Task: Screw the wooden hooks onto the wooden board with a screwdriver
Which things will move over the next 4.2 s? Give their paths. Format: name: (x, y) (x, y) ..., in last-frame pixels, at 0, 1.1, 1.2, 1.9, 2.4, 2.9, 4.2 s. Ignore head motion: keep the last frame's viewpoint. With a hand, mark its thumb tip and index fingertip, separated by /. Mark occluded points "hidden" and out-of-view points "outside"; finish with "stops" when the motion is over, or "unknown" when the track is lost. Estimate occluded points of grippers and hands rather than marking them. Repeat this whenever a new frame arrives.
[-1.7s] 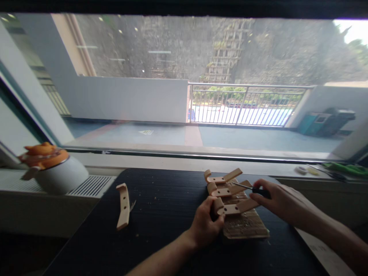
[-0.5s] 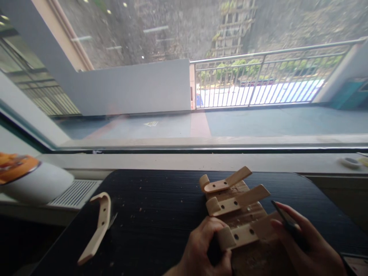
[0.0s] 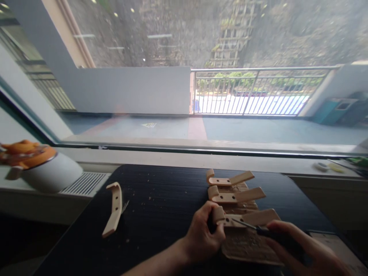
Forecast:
black-handled screwdriver: hidden (234, 210) (230, 208) (229, 203) (232, 211) (231, 218) (231, 220)
wooden board with attached hooks: (243, 219) (245, 233) (245, 233) (244, 233) (244, 232) (244, 233) (244, 236)

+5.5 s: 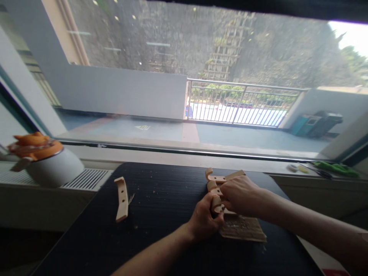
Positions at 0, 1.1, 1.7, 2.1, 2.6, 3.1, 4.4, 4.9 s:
right hand: (228, 200)/(230, 202) (232, 201)/(232, 203) (232, 200)/(231, 206) (235, 198)/(235, 199) (235, 203)/(234, 210) (235, 198)/(236, 201) (232, 199)/(232, 206) (236, 204)/(234, 209)

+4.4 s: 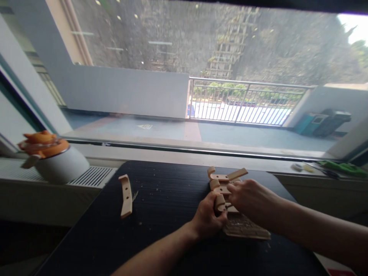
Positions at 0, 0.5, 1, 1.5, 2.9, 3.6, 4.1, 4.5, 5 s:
left hand: (226, 212)/(224, 205) (225, 212)/(224, 204) (227, 213)/(226, 198) (227, 213)/(224, 195) (227, 214)/(227, 203) stops
right hand: (235, 198)/(235, 204) (239, 202)/(237, 207) (236, 198)/(233, 201) (237, 198)/(235, 204) (235, 198)/(239, 202) (234, 199)/(234, 204) (243, 198)/(238, 201) (236, 201)/(233, 204) (241, 198)/(239, 203)

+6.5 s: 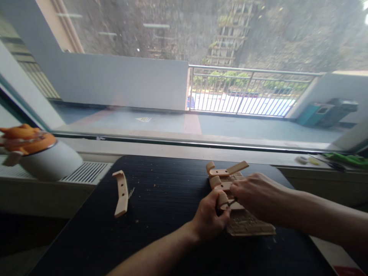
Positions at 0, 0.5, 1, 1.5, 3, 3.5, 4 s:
left hand: (229, 210)/(229, 201) (229, 211)/(230, 201) (229, 211)/(229, 203) (229, 211)/(229, 202) (230, 211)/(227, 192) (230, 211)/(229, 194) (230, 211)/(229, 195)

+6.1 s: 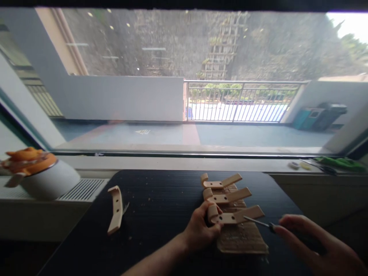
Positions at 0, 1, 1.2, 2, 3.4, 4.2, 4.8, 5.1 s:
black-handled screwdriver: hidden (226, 198) (226, 198) (228, 208) (222, 215) (222, 216) (225, 212) (226, 210)
wooden board with attached hooks: (235, 218) (233, 223) (233, 223) (233, 223) (233, 226) (233, 227) (235, 225) (235, 225)

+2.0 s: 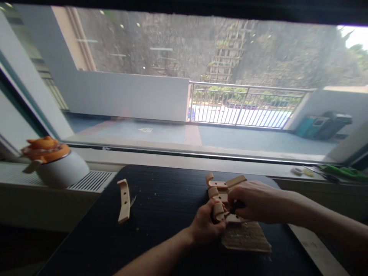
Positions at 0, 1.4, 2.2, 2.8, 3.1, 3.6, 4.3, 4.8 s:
black-handled screwdriver: (235, 206) (229, 213) (229, 213) (231, 210) (233, 208) (232, 211) (228, 215) (227, 214)
right hand: (237, 209)/(239, 213) (234, 208)/(236, 213) (235, 210)/(233, 213) (237, 207)/(240, 212) (238, 207)/(235, 206) (237, 206)/(237, 211) (231, 211)/(227, 213) (234, 210)/(231, 212)

